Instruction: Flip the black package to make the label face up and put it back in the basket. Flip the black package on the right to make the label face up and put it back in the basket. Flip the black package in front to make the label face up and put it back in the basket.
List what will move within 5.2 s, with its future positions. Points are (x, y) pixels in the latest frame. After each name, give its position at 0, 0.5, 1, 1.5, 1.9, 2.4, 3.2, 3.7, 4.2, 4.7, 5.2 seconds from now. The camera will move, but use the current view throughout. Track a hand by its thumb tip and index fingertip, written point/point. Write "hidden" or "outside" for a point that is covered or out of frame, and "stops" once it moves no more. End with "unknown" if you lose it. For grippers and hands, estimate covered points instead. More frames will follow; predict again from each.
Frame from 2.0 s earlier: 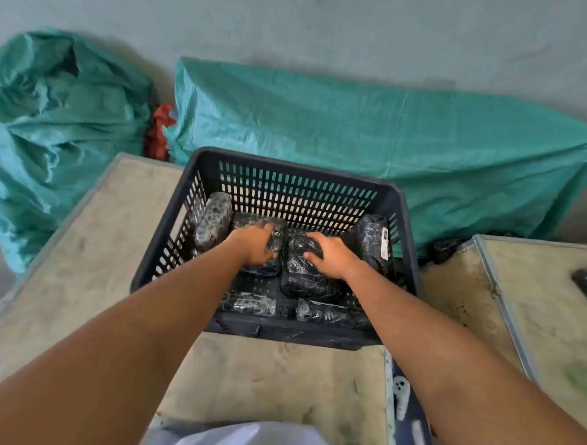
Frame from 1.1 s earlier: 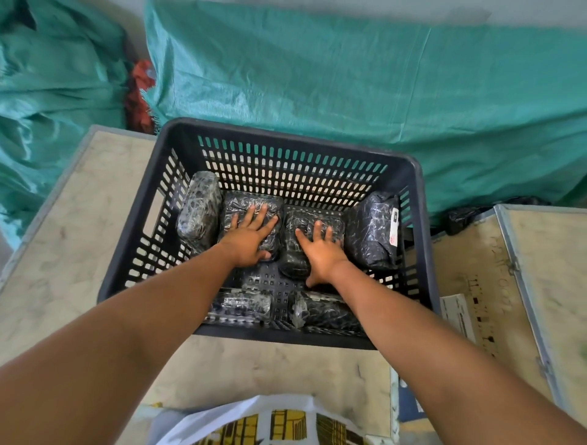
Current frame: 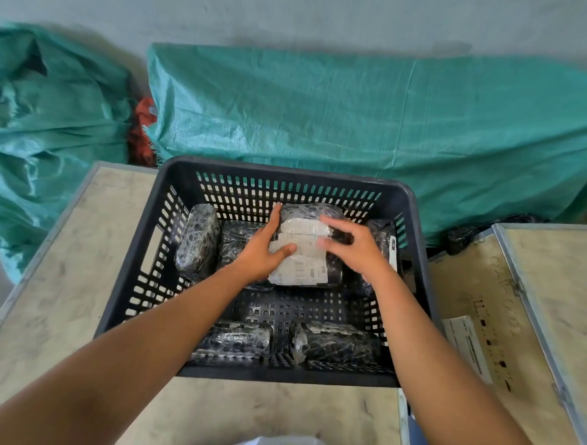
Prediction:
black plastic-wrapped package with white label: (306, 246) (308, 256) (308, 264) (309, 274) (309, 274) (309, 274) (309, 274) hidden hidden hidden hidden
matte black package with red-printed label: (382, 246) (382, 246) (382, 246) (382, 246) (356, 259) (373, 249) (329, 248) (316, 261) (318, 266) (338, 345) (338, 345)
black plastic-wrapped package with white label: (335, 345) (335, 345) (335, 345) (335, 345) (335, 345) (335, 345) (335, 345) (335, 345) (335, 345) (335, 345) (331, 319)
left hand: (301, 245)/(281, 200) (300, 279)/(287, 225) (296, 278)/(291, 238) (295, 282)/(288, 244) (297, 289)/(294, 247) (353, 313)/(340, 225) (296, 222)/(311, 202) (302, 277)/(298, 236) (301, 273)/(294, 236) (314, 318)/(321, 305) (299, 318)/(318, 287)
right hand: (316, 242)/(318, 216) (317, 272)/(318, 231) (314, 281)/(320, 242) (338, 252)/(352, 226) (332, 281)/(344, 242) (358, 239)/(379, 205) (330, 261)/(345, 216) (313, 279)/(336, 240) (312, 285)/(334, 242) (352, 353)/(340, 338) (343, 328)/(333, 298)

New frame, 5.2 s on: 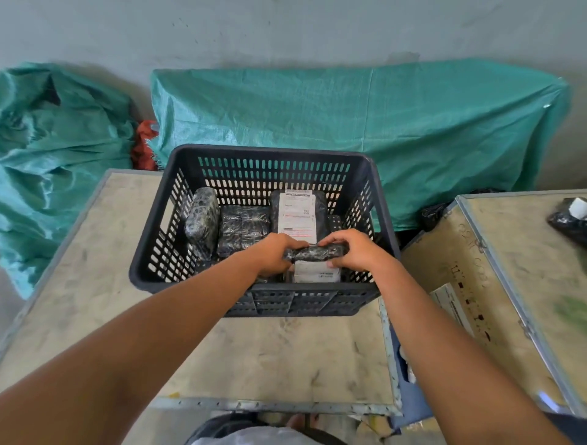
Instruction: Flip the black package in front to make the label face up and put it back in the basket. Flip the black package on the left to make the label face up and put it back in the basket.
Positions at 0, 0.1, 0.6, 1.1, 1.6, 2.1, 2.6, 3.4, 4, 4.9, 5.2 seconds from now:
black plastic-wrapped package with white label: (316, 261) (313, 256) (312, 240) (304, 220) (310, 194) (305, 209) (305, 210) (309, 213) stops
black plastic-wrapped package with creased label: (244, 231) (244, 231) (244, 231) (244, 231) (244, 231) (244, 231) (244, 231) (238, 232) (247, 230) (240, 204) (244, 199)
left hand: (291, 266)/(305, 241) (291, 254)/(303, 230) (296, 228)/(294, 183) (283, 216)/(275, 178) (296, 207)/(293, 174) (296, 215)/(288, 191) (293, 215)/(287, 194) (171, 219)/(168, 194) (158, 217)/(164, 193) (186, 201)/(182, 177) (213, 200)/(222, 182)
right hand: (327, 269)/(318, 246) (325, 255)/(319, 234) (335, 218)/(335, 208) (323, 241)/(325, 204) (318, 214)/(321, 179) (306, 229)/(325, 196) (307, 228)/(325, 196) (230, 233)/(232, 209) (248, 257)/(230, 224) (248, 194)/(235, 161) (261, 171)/(242, 146)

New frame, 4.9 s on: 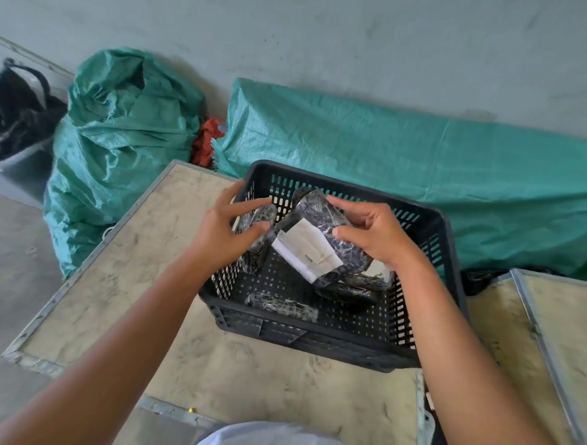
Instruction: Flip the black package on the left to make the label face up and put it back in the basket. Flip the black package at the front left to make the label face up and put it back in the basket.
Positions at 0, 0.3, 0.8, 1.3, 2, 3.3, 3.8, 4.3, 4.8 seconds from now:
black plastic-wrapped package with creased label: (319, 239) (335, 240) (314, 219) (300, 240) (297, 252) (288, 268) stops
black bubble-wrapped package with white label: (256, 235) (256, 235) (256, 235) (256, 235) (256, 235) (254, 231) (257, 232) (286, 217) (299, 212)
left hand: (269, 224)/(270, 199) (305, 235)/(319, 220) (294, 205)/(303, 191) (288, 253)/(297, 212) (279, 259)/(292, 231) (234, 236)/(235, 213) (232, 236)/(233, 213) (240, 238)/(241, 215) (266, 220)/(281, 191)
right hand: (332, 232)/(327, 197) (358, 216)/(344, 186) (326, 236)/(335, 204) (308, 252)/(322, 221) (299, 239)/(303, 245) (243, 235)/(253, 216) (269, 229)/(276, 210) (321, 214)/(321, 189) (354, 196)/(340, 175)

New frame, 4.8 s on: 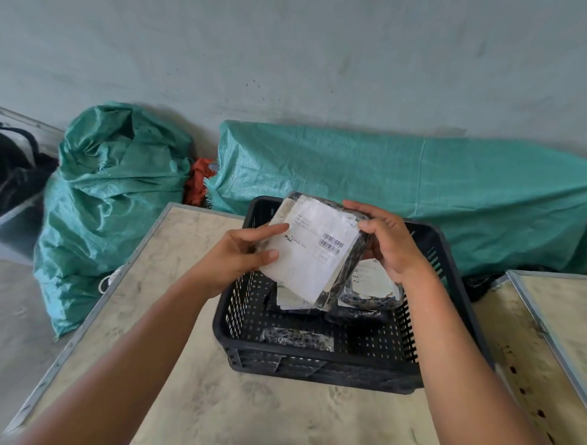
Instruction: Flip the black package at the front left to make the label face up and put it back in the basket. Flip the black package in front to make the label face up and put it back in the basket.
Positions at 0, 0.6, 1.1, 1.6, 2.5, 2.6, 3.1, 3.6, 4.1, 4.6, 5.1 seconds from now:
black bubble-wrapped package with white label: (316, 250) (312, 250) (309, 262) (307, 263) (314, 279) stops
black bubble-wrapped package with white label: (297, 340) (297, 340) (297, 340) (297, 340) (297, 340) (297, 340) (301, 331) (317, 297) (319, 247) (314, 258) (311, 259)
left hand: (277, 256)/(288, 227) (294, 263)/(294, 230) (289, 299)/(289, 249) (290, 297)/(288, 255) (287, 324)/(294, 302) (284, 337)/(295, 315) (276, 329)/(296, 305) (301, 293)/(293, 238) (298, 235)/(300, 197) (302, 265)/(299, 227) (295, 265)/(298, 241)
right hand: (357, 225)/(340, 206) (312, 278)/(330, 238) (310, 291)/(317, 252) (317, 294)/(320, 260) (317, 329)/(313, 308) (321, 344)/(311, 322) (314, 344)/(305, 329) (344, 290)/(335, 274) (335, 269)/(346, 224) (315, 281)/(330, 234) (314, 273)/(327, 247)

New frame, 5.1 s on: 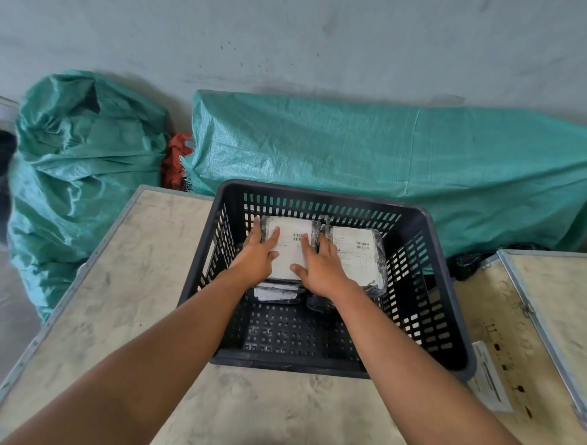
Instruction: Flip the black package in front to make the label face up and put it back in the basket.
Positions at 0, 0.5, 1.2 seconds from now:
left hand: (272, 253)/(276, 227) (283, 256)/(277, 229) (300, 315)/(300, 295)
right hand: (291, 263)/(306, 233) (294, 263)/(311, 235) (313, 298)/(312, 285)

